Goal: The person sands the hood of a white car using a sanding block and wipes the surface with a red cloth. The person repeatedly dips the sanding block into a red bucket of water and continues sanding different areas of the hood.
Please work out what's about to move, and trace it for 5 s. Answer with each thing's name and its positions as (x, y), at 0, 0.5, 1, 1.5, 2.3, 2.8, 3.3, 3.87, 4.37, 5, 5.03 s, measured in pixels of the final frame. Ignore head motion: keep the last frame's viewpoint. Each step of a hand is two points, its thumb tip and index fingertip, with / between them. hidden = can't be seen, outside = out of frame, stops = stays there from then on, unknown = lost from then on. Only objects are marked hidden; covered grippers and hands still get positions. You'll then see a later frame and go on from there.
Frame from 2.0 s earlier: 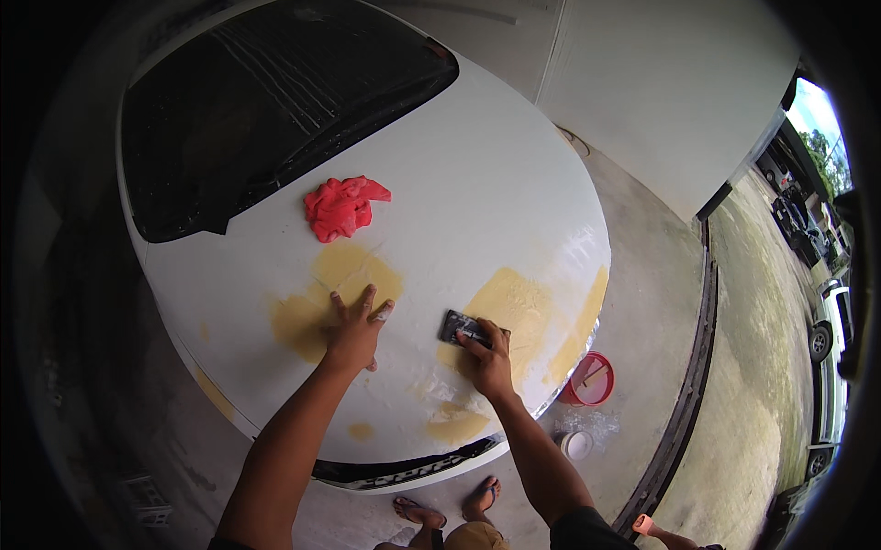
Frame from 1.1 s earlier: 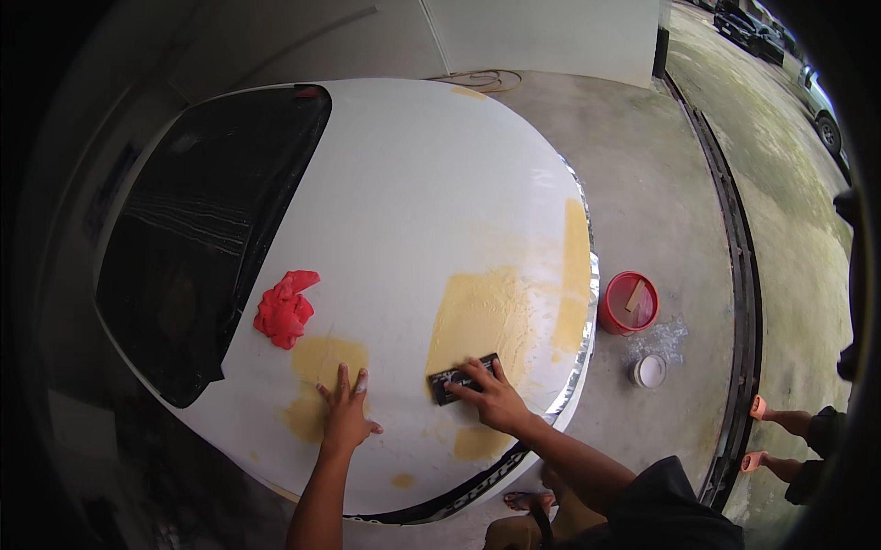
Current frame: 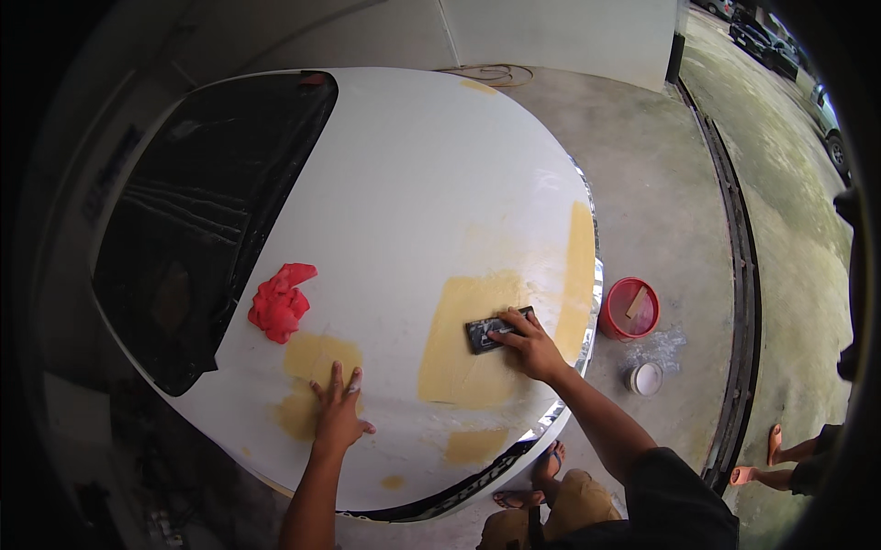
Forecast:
black sanding block: (501, 330) (469, 409) (453, 311) (435, 396) (561, 296) (611, 423) (578, 337) (571, 264) (576, 240) (558, 275) (554, 308)
red cloth: (281, 302) (281, 302) (281, 302) (281, 302) (468, 384) (459, 255) (415, 370) (518, 287) (534, 258) (371, 279) (371, 279)
left hand: (375, 430)/(356, 371) (373, 424)/(361, 368) (375, 425)/(362, 367) (357, 402)/(349, 350) (477, 421)/(496, 407) (483, 281)/(471, 260) (431, 377)/(438, 362) (523, 307)/(512, 280) (538, 251)/(540, 247) (417, 370)/(379, 303) (419, 377)/(383, 306)
right hand: (503, 391)/(479, 377) (500, 376)/(468, 367) (463, 362)/(434, 353) (453, 400)/(423, 397) (556, 304)/(577, 281) (623, 426)/(612, 415) (569, 339)/(583, 322) (562, 276)/(575, 260) (566, 273)/(577, 256) (554, 292)/(561, 272) (549, 313)/(557, 292)

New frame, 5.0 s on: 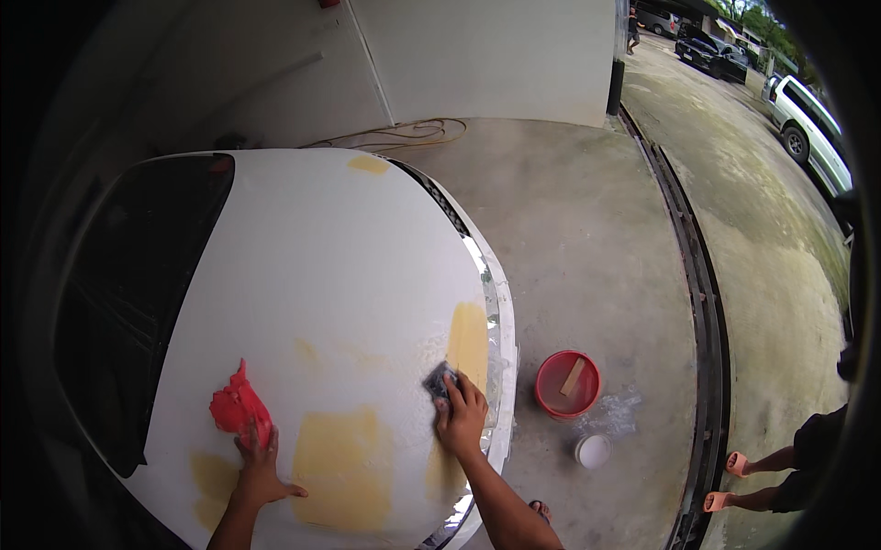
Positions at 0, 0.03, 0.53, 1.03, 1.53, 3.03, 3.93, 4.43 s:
black sanding block: (442, 384) (438, 420) (446, 450) (445, 437) (467, 386) (452, 422) (450, 439) (447, 451)
right hand: (438, 402)/(445, 380) (434, 425)/(441, 403) (441, 433)/(453, 412) (440, 427)/(453, 406) (452, 395)/(472, 379) (440, 417)/(458, 395) (443, 427)/(458, 403) (446, 432)/(459, 407)

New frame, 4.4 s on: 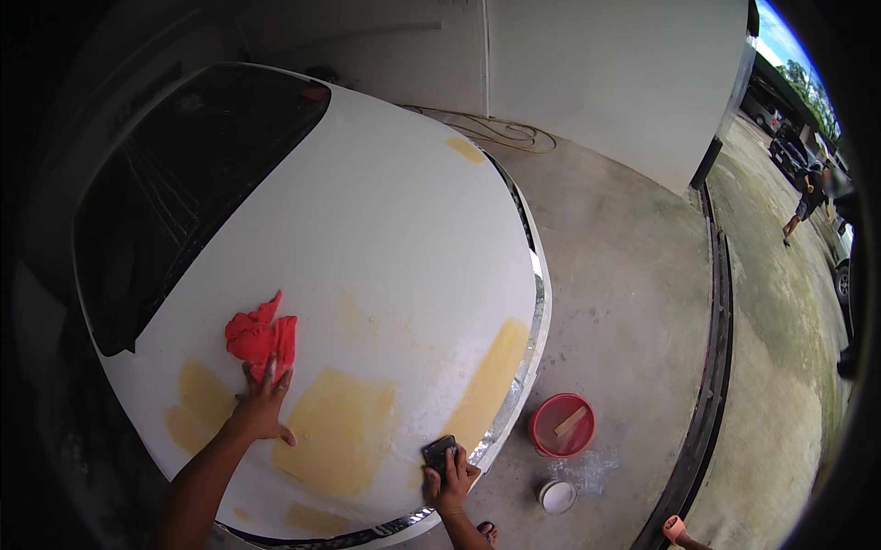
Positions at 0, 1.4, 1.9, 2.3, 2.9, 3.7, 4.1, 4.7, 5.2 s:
black sanding block: (440, 456) (496, 382) (519, 346) (512, 359) (484, 382) (494, 353) (484, 406) (478, 406) (477, 401)
right hand: (447, 439)/(469, 420) (475, 392)/(496, 380) (497, 370)/(515, 361) (494, 377)/(512, 370) (469, 397)/(489, 378) (477, 376)/(497, 360) (479, 403)/(494, 396) (468, 415)/(483, 400) (453, 424)/(480, 400)

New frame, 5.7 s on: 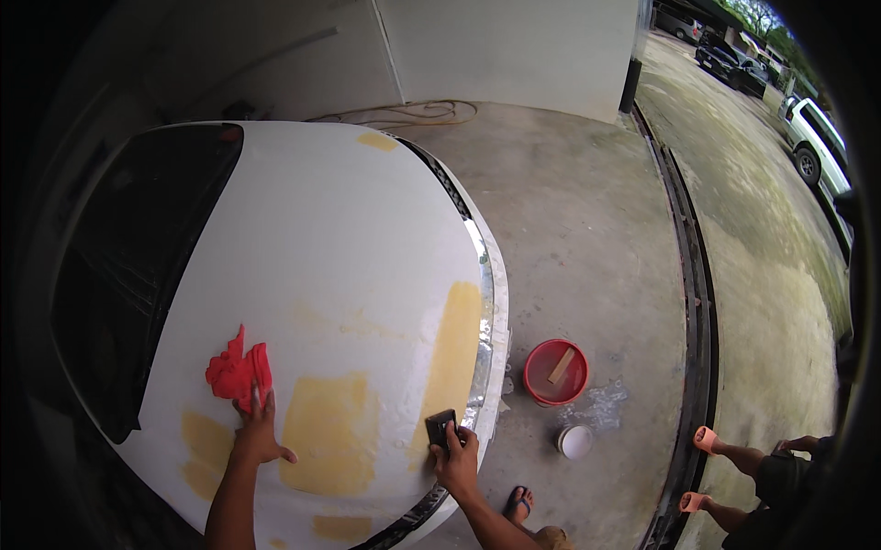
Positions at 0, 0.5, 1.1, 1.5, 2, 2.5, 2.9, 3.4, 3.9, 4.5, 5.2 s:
black sanding block: (443, 433) (458, 380) (470, 323) (472, 335) (476, 311) (471, 331) (468, 334) (459, 404) (443, 423) (477, 334) (458, 388)
right hand: (436, 428)/(454, 402) (449, 370)/(473, 352) (457, 339)/(478, 324) (458, 348)/(481, 334) (460, 325)/(484, 311) (457, 338)/(483, 326) (451, 347)/(475, 331) (444, 408)/(474, 385) (435, 418)/(455, 396) (461, 342)/(483, 326) (451, 371)/(474, 349)

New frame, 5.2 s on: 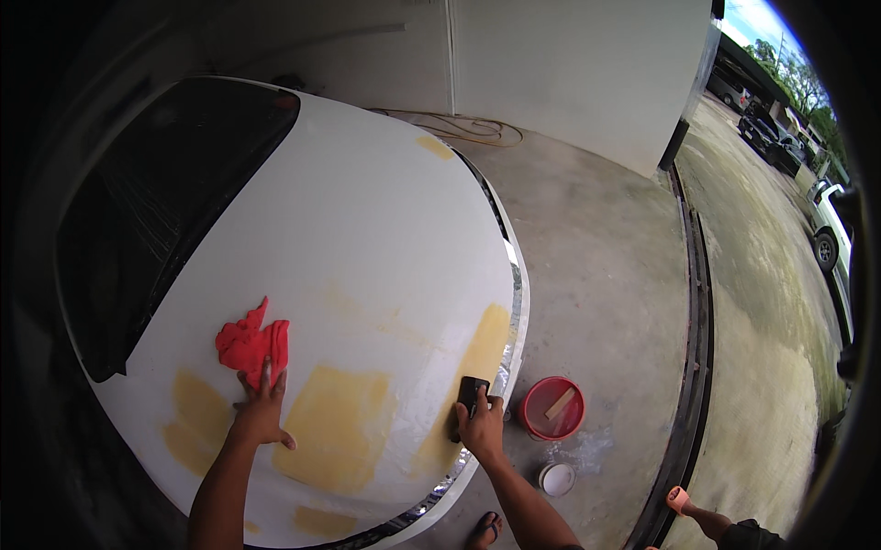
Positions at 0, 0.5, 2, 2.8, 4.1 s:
black sanding block: (469, 406) (499, 352) (477, 382) (486, 357) (503, 332)
right hand: (467, 388)/(492, 371) (484, 356)/(505, 343) (467, 381)/(494, 360) (479, 352)/(502, 343) (484, 341)/(511, 334)

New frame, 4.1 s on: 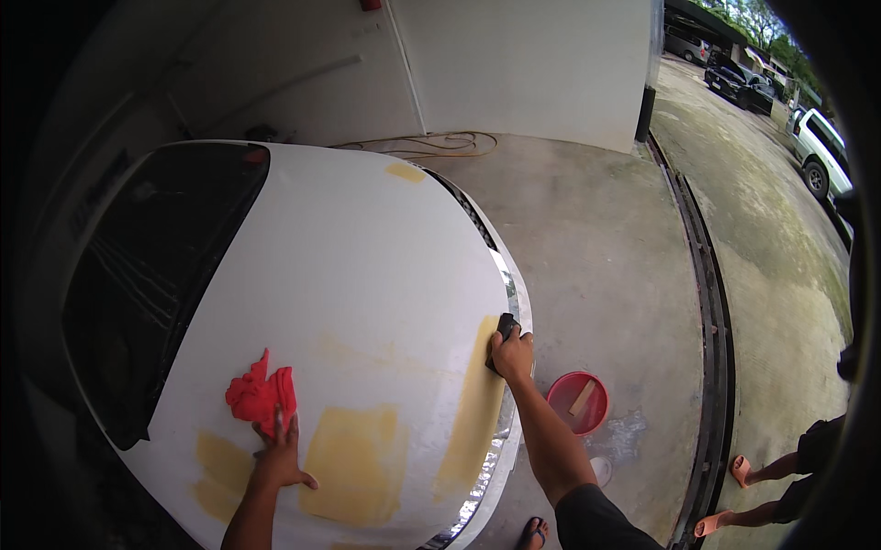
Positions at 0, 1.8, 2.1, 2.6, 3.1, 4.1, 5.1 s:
black sanding block: (504, 341) (501, 352) (492, 385) (499, 357) (493, 394) (492, 382) (493, 390)
right hand: (486, 354)/(512, 341) (488, 361)/(509, 351) (482, 388)/(505, 373) (484, 383)/(508, 370) (476, 421)/(498, 401) stops

